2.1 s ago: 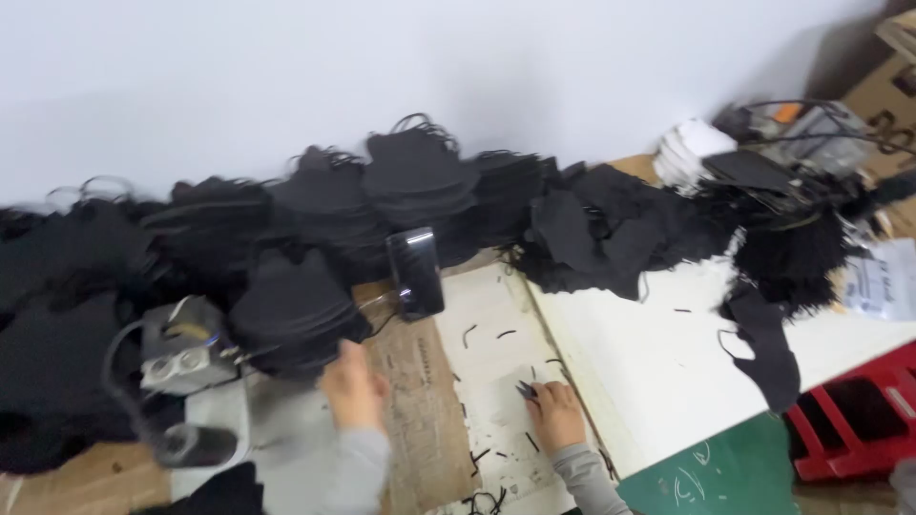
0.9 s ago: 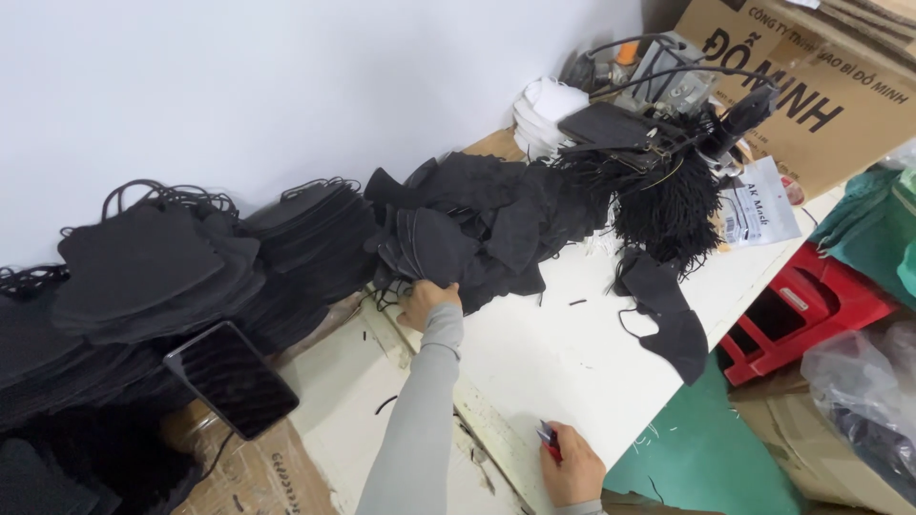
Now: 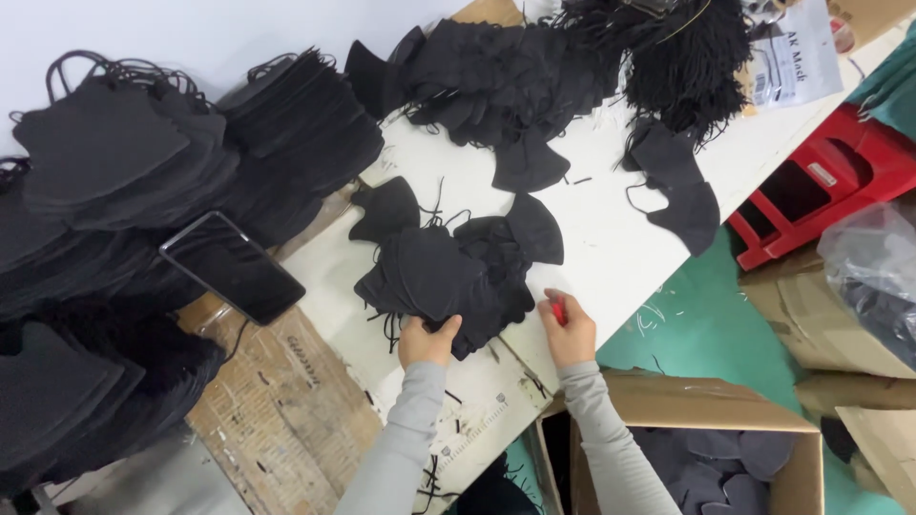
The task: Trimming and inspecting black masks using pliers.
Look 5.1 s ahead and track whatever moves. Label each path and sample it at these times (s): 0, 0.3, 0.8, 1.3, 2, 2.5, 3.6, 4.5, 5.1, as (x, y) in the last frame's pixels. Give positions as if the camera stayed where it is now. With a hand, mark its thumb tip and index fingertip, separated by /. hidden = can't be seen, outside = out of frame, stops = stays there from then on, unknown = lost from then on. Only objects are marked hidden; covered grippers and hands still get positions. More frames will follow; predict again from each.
red-handled pliers: (557, 309) (534, 308) (530, 308) (527, 303) (536, 306) (443, 362) (485, 409) (450, 387) (503, 372)
bunch of black masks: (451, 276) (449, 296) (441, 300) (429, 301) (423, 349) (391, 364) (331, 472) stops
black mask: hidden hidden hidden hidden hidden (379, 386) (355, 461) (317, 514) outside
black mask: hidden hidden hidden hidden hidden hidden hidden (380, 389) (462, 435)
left hand: (459, 319)/(437, 315) (465, 349)/(444, 344) (434, 297)/(355, 299) (393, 288)/(357, 275) (389, 353)/(377, 296) (352, 392)/(341, 380) (358, 440)/(357, 405) (321, 512)/(308, 498) outside/(303, 481)
right hand: (546, 303)/(551, 291) (511, 315)/(526, 312) (508, 315)/(525, 313) (506, 311)/(527, 311) (513, 314)/(533, 302) (429, 365)/(437, 336) (480, 420)/(468, 419) (431, 380)/(429, 367) (487, 396)/(481, 383)

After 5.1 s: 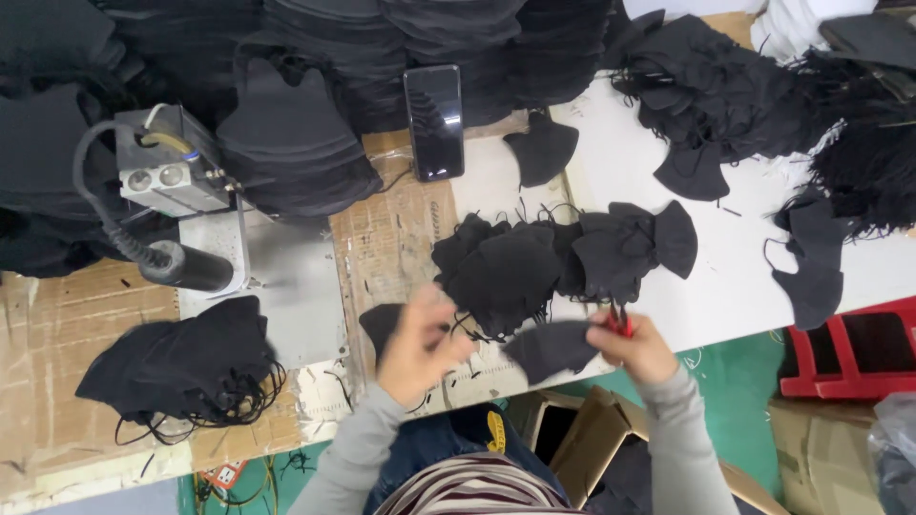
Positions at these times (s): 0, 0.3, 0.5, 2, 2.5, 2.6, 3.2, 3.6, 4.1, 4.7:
red-handled pliers: (618, 320) (594, 317) (569, 262) (545, 244) (553, 296) (546, 319) (603, 271) (690, 298) (556, 294) (547, 279)
black mask: (551, 348) (443, 356) (417, 332) hidden hidden hidden hidden hidden hidden hidden
black mask: hidden hidden hidden (503, 260) (485, 295) (480, 288) (526, 266) (505, 254) (482, 301) (422, 337)
left hand: (465, 344)/(433, 291) (422, 341)/(424, 314) (394, 324)/(387, 288) (413, 296)/(387, 261) (461, 274)/(460, 240) (450, 262)/(446, 233) (495, 236)/(491, 224) (466, 238)/(463, 219) (462, 305)/(464, 295) (406, 326)/(397, 310)
right hand: (592, 331)/(590, 320) (571, 319)/(574, 301) (551, 270)/(573, 237) (528, 262)/(545, 242) (533, 311)/(531, 293) (518, 327)/(515, 317) (558, 285)/(575, 290) (650, 310)/(653, 297) (518, 307)/(549, 258) (530, 280)/(548, 254)

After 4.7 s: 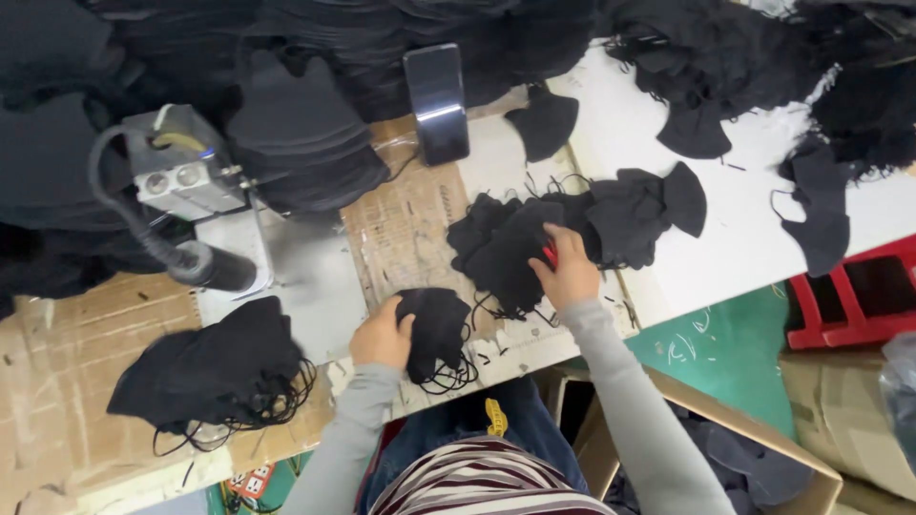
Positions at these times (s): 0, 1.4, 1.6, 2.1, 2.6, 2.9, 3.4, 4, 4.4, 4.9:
red-handled pliers: (550, 253) (544, 230) (548, 232) (594, 231) (637, 300) (573, 322) (563, 355) (605, 353) (598, 349) (593, 348)
black mask: (515, 257) (423, 318) (432, 317) (406, 310) stops
black mask: hidden (516, 252) (517, 256) (529, 243) (529, 241) (548, 253) (562, 282) (542, 277) stops
left hand: (414, 317)/(403, 302) (402, 313)/(378, 276) (419, 316)/(403, 288) (514, 267)/(503, 263) (520, 257)/(518, 260) (540, 283)/(532, 294) (543, 303)/(528, 312) (519, 284)/(530, 255) (522, 289)/(531, 258) (518, 295)/(529, 266)
right hand: (533, 256)/(548, 228) (531, 240)/(549, 220) (529, 247)/(550, 235) (558, 253)/(577, 252) (641, 304)/(620, 287) (567, 328)/(574, 303) (562, 360)/(566, 336) (603, 367)/(605, 336) (591, 362)/(597, 333) (588, 363)/(592, 335)

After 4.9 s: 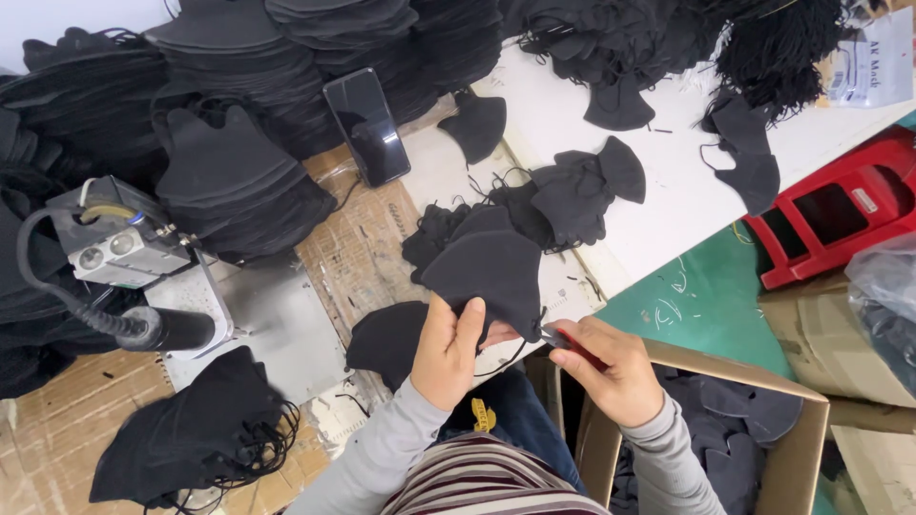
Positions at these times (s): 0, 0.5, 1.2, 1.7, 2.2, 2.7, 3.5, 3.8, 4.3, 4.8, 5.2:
red-handled pliers: (560, 340) (557, 347) (555, 348) (555, 371) (513, 377) (505, 254) (554, 232) (570, 301) (567, 314) (546, 334) (527, 347)
black mask: (487, 278) (492, 289) (502, 290) (511, 303) (455, 303) (398, 347) (343, 352) stops
black mask: hidden hidden hidden hidden hidden (471, 274) (486, 254) (473, 254) (469, 252) (487, 257) (478, 258)
left hand: (476, 304)/(482, 275) (473, 304)/(482, 283) (475, 308)/(481, 281) (488, 317)/(497, 301) (438, 332)/(435, 311) (392, 362)/(350, 329) (475, 276)/(477, 280) (456, 273)/(458, 279) (450, 274)/(450, 286) (476, 286)/(471, 299) (466, 283)/(463, 299)
right hand: (557, 356)/(556, 329) (553, 358)/(555, 329) (548, 361)/(552, 333) (559, 376)/(559, 350) (508, 385)/(500, 386) (496, 255)/(499, 235) (534, 251)/(532, 241) (554, 313)/(544, 320) (553, 321)/(527, 309) (537, 340)/(530, 311) (509, 352)/(507, 321)

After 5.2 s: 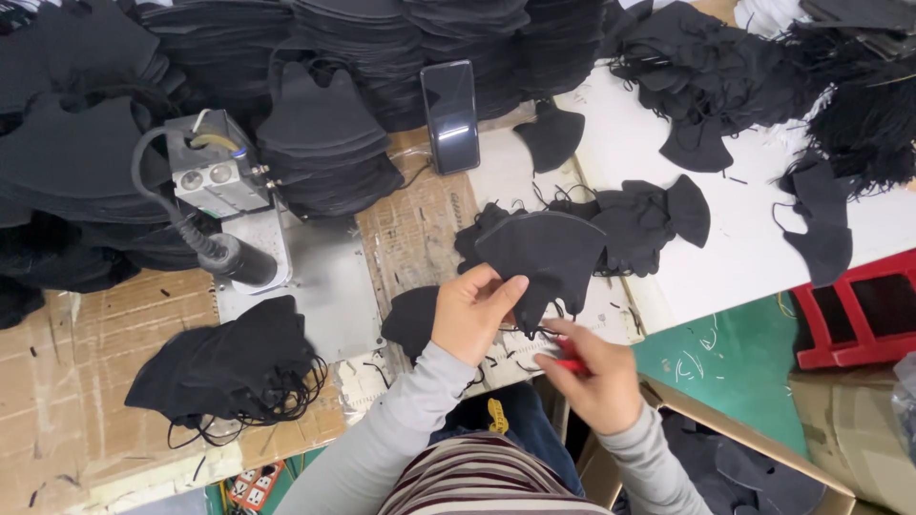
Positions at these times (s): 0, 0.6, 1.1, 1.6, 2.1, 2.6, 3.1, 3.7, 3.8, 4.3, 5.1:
red-handled pliers: (568, 356) (571, 359) (589, 402) (638, 349) (614, 333) (625, 381) (579, 345) (584, 296) (597, 284) (640, 247) (648, 314)
black mask: (541, 259) (531, 247) (529, 252) (511, 249) (515, 257) (485, 253) (428, 313) (205, 372) stops
black mask: hidden hidden hidden hidden hidden hidden (523, 277) (528, 306) (534, 301) (551, 273) (530, 253)
left hand: (521, 282)/(513, 297) (515, 270)/(512, 277) (514, 274)/(510, 285) (496, 268)/(498, 272) (494, 269)/(483, 289) (457, 257)/(462, 260) (462, 329)/(452, 345) (248, 378)/(177, 388) (262, 364)/(233, 360) (520, 289)/(519, 281) (520, 270)/(516, 271)
right hand: (548, 358)/(553, 327) (547, 354)/(552, 344) (570, 369)/(573, 349) (604, 338)/(597, 322) (596, 342)/(584, 343) (612, 379)/(602, 390) (568, 337)/(571, 343) (566, 302)/(584, 288) (574, 291)/(583, 286) (614, 260)/(619, 259) (627, 310)/(613, 293)

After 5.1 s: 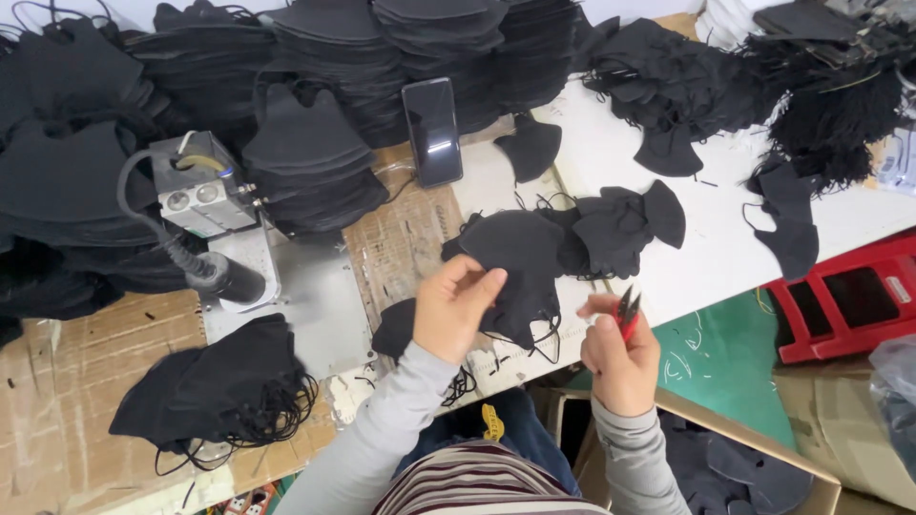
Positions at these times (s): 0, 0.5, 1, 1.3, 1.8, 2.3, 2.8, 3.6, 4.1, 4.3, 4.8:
red-handled pliers: (625, 318) (603, 300) (555, 353) (546, 355) (599, 367) (576, 366) (546, 311) (571, 319) (624, 340) (579, 332) (609, 290)
black mask: (512, 262) (543, 281) (548, 270) (553, 274) (552, 279) (569, 283) (430, 334) (412, 326) stops
black mask: hidden hidden hidden hidden hidden hidden (505, 313) (520, 276) (510, 267) (519, 307) (533, 290)
left hand: (504, 278)/(499, 280) (515, 313)/(504, 306) (527, 307)/(520, 318) (530, 309)/(530, 312) (515, 308)/(519, 283) (517, 316)/(525, 293) (402, 352)/(378, 342) (492, 298)/(483, 275) (484, 287)/(479, 278) (533, 322)/(537, 304) (519, 318)/(519, 315)
right hand: (606, 315)/(592, 299) (576, 298)/(579, 305) (548, 365)/(552, 329) (541, 368)/(549, 335) (593, 377)/(598, 342) (574, 377)/(584, 345) (534, 312)/(549, 299) (563, 327)/(553, 335) (589, 335)/(578, 322) (551, 332)/(567, 304) (581, 297)/(588, 299)

